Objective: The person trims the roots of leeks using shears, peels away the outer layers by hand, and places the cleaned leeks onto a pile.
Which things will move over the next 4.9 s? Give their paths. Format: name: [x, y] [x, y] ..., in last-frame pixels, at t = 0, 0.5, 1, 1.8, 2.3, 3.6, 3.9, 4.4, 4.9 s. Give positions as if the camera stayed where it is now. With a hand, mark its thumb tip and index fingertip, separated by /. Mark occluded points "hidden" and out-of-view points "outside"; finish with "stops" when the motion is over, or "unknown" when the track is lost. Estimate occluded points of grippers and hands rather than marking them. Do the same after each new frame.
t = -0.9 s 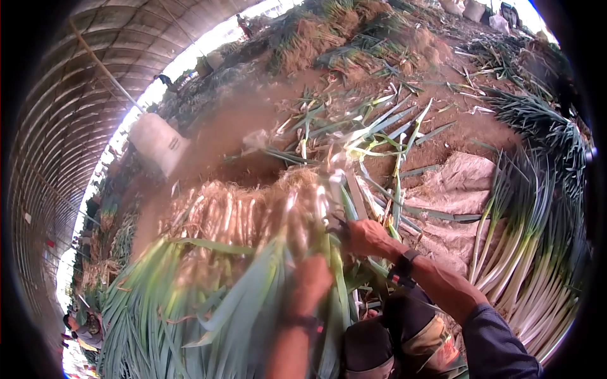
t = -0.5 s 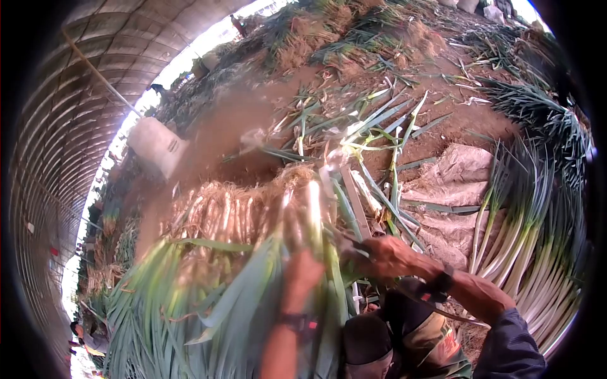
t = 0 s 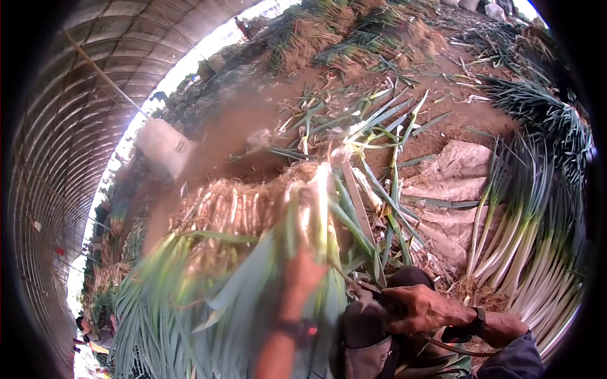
dark hand tool with metal tip and hose: [372, 295] [363, 279] [338, 238] [379, 283] [374, 287] [339, 238] [336, 221] [375, 281] [358, 251]
leek with white stalk and green leaves: [322, 239] [317, 244] [308, 247] [257, 261] [295, 253] stops
leek with white stalk and green leaves: [334, 256] [334, 256] [334, 256] [334, 256] [332, 260] [332, 244] stops
left hand: [332, 263]/[308, 249] [327, 273]/[309, 264] [320, 271]/[308, 267] [271, 279]/[261, 269] [333, 276]/[323, 273] [261, 196]/[258, 182] [313, 236]/[302, 228] [343, 270]/[327, 266] [344, 270]/[329, 265]
right hand: [390, 327]/[376, 291] [371, 306]/[374, 285] [345, 257]/[352, 247] [392, 309]/[390, 281] [388, 313]/[389, 285] [347, 254]/[357, 244] [344, 234]/[350, 233] [384, 297]/[376, 284] [362, 269]/[369, 256]

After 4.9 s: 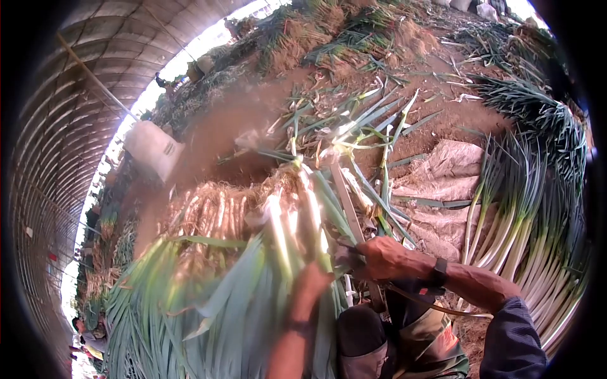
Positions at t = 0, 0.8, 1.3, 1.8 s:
dark hand tool with metal tip and hose: [349, 256] [369, 273] [374, 288] [352, 293]
leek with white stalk and green leaves: [322, 248] [320, 243] [332, 260] [344, 265]
left hand: [335, 274]/[320, 269] [327, 270]/[314, 254] [340, 293]/[330, 281] [295, 269]/[275, 262]
right hand: [354, 274]/[361, 261] [392, 301]/[380, 278] [395, 316]/[389, 288] [369, 318]/[357, 288]

